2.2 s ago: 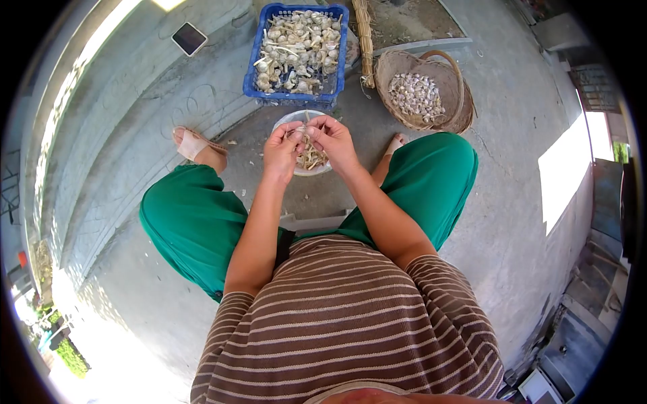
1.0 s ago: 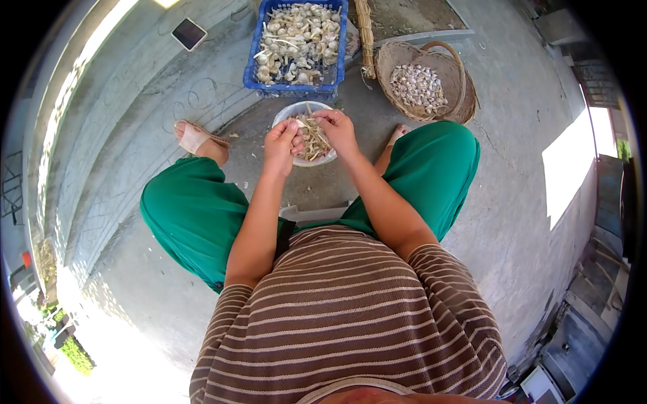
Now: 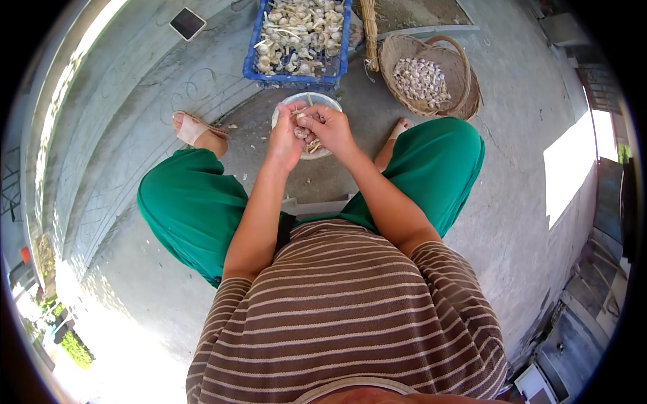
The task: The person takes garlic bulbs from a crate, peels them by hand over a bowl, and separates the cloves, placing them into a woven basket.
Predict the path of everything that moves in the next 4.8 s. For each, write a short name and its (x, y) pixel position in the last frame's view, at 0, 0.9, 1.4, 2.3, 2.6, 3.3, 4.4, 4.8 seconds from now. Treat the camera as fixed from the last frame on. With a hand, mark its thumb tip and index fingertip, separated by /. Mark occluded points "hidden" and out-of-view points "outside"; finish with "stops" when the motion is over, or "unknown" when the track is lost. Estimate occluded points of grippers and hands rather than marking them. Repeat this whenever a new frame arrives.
partly split garlic bulb: (300, 120) (305, 115) (303, 114) (298, 114) (307, 110) (305, 111) (303, 112) (292, 130)
left hand: (278, 104)/(304, 105) (298, 113)/(304, 113) (295, 112)/(302, 113) (286, 111)/(290, 113) (304, 116)/(304, 119) (303, 119)/(302, 121) (296, 119)/(296, 121) (290, 116)/(295, 115)
right hand: (302, 121)/(301, 118) (310, 111)/(308, 117) (307, 113)/(305, 118) (305, 117)/(302, 104) (309, 114)/(308, 114) (310, 111)/(309, 112) (310, 111)/(309, 114) (315, 110)/(314, 113)

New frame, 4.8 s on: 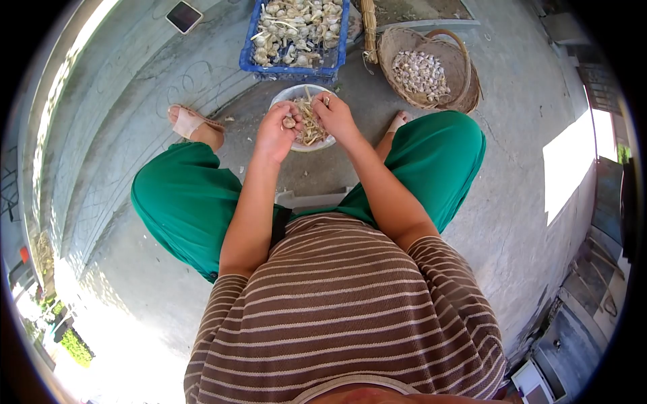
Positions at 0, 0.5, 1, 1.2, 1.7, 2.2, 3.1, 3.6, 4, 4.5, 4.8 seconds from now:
partly split garlic bulb: (289, 122) (297, 115) (301, 107) (298, 106) (305, 109) hidden hidden hidden hidden hidden hidden
garlic bulb with dry stem: hidden hidden hidden hidden hidden (301, 58) (297, 56) (283, 52) (280, 92) (277, 110) (281, 116)
left hand: (287, 108)/(291, 106) (292, 110)/(297, 104) (295, 106)/(296, 110) (288, 105)/(294, 111) (291, 101)/(299, 110) (314, 114)/(309, 100) (304, 97)/(308, 94) (278, 88)/(282, 86) (281, 96)/(283, 93) (269, 109)/(272, 100) (275, 114)/(277, 103)
right hand: (312, 102)/(311, 105) (301, 116)/(297, 107) (302, 112)/(303, 110) (299, 113)/(300, 109) (307, 106)/(301, 110) (431, 72)/(417, 60) (309, 66)/(301, 53) (293, 65)/(290, 53) (297, 104)/(293, 85) (295, 116)/(296, 98) (292, 113)/(292, 112)

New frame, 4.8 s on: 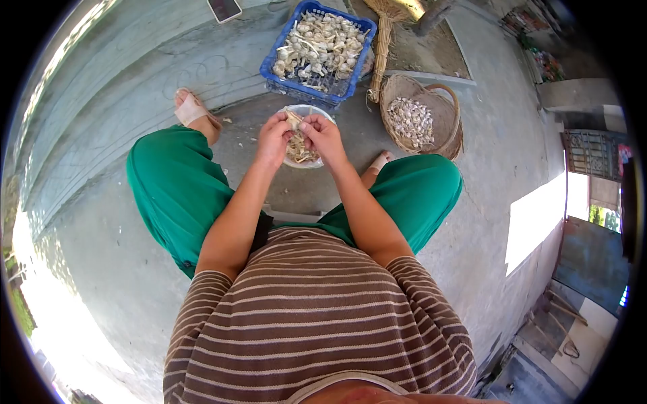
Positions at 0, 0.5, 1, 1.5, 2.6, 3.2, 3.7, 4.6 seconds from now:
garlic bulb with dry stem: (296, 123) (297, 128) (302, 134) (301, 130) (301, 128) (301, 131) (305, 128) (311, 129)
left hand: (287, 122)/(291, 113) (287, 124)/(292, 114) (308, 129)/(308, 132) (301, 123)/(301, 126) (304, 130)/(304, 133) (303, 131)/(305, 124) (309, 136)/(304, 122) (304, 128)/(309, 119)
right hand: (303, 125)/(301, 125) (315, 126)/(312, 125) (315, 126)/(313, 129) (306, 130)/(307, 123) (309, 132)/(309, 125) (387, 113)/(376, 106) (314, 125)/(312, 126) (319, 125)/(318, 126)

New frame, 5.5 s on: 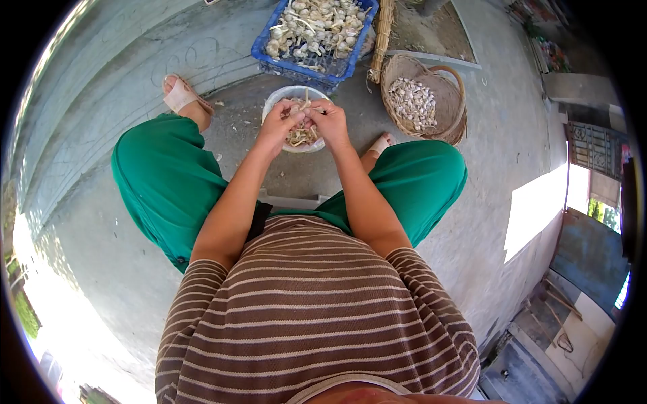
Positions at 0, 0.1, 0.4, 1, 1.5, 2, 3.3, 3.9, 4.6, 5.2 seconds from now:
garlic bulb with dry stem: (299, 111) (299, 112) (284, 105) (282, 100) (274, 102) (298, 124) (300, 119) (301, 122) (283, 106) (293, 112)
left hand: (298, 111)/(299, 105) (297, 112)/(300, 106) (282, 101)/(285, 100) (279, 98)/(281, 97) (267, 100)/(272, 99) (303, 128)/(301, 120) (296, 118)/(303, 108) (298, 121)/(303, 113) (273, 102)/(287, 100) (300, 110)/(300, 106)
right hand: (305, 110)/(305, 108) (307, 109)/(305, 107) (308, 118)/(306, 107) (293, 133)/(293, 125) (301, 114)/(302, 111) (306, 123)/(306, 123) (305, 121)/(301, 113) (304, 121)/(300, 117) (306, 112)/(304, 107) (307, 112)/(305, 104)

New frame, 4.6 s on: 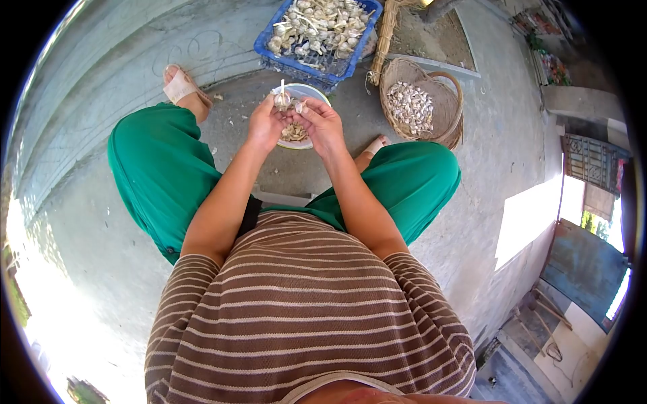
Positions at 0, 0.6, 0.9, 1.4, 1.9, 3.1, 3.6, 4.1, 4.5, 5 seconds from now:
garlic bulb with dry stem: (282, 101) (291, 107) (288, 108) (293, 106) (299, 108) stops
left hand: (272, 96)/(286, 95) (298, 105)/(299, 102) (296, 109)/(295, 107) (297, 108)/(299, 97) (300, 116)/(302, 100) (304, 122)/(306, 107) (301, 118)/(301, 103) (303, 122)/(304, 106) (305, 121)/(304, 104) (297, 104)/(299, 100)
right hand: (305, 107)/(303, 103) (305, 108)/(304, 100) (311, 105)/(308, 103) (366, 89)/(359, 89) (306, 109)/(303, 114) (308, 115)/(303, 111) (306, 105)/(303, 112) (308, 109)/(304, 111) stops

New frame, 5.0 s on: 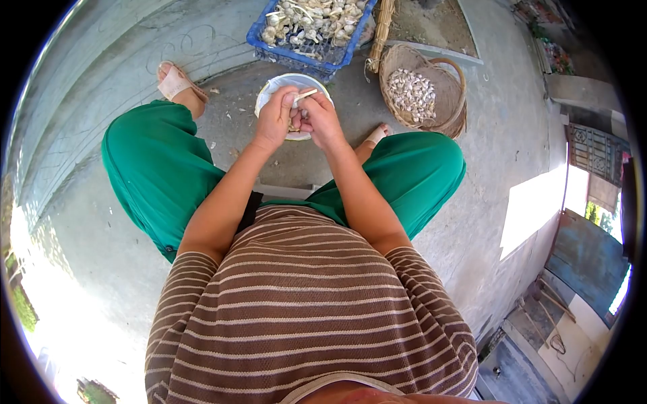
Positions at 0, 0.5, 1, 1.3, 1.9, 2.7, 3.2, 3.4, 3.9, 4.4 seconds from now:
garlic bulb with dry stem: (295, 101) (297, 101) (296, 100) (292, 102) (294, 97) (296, 95) (294, 98) (295, 99) (287, 97) (282, 97)
left hand: (291, 95)/(293, 91) (291, 95)/(296, 99) (288, 91)/(298, 96) (282, 90)/(295, 93) (288, 88)/(293, 86) (291, 92)/(296, 92) (286, 92)/(292, 91) (284, 89)/(294, 89) (276, 83)/(289, 88) (276, 82)/(285, 89)
right hand: (300, 101)/(296, 99) (301, 101)/(299, 102) (299, 98)/(296, 98) (294, 101)/(295, 98) (308, 94)/(307, 96) (302, 93)/(300, 99) (299, 98)/(297, 100) (302, 100)/(299, 101) (311, 93)/(311, 95) (306, 97)/(305, 92)

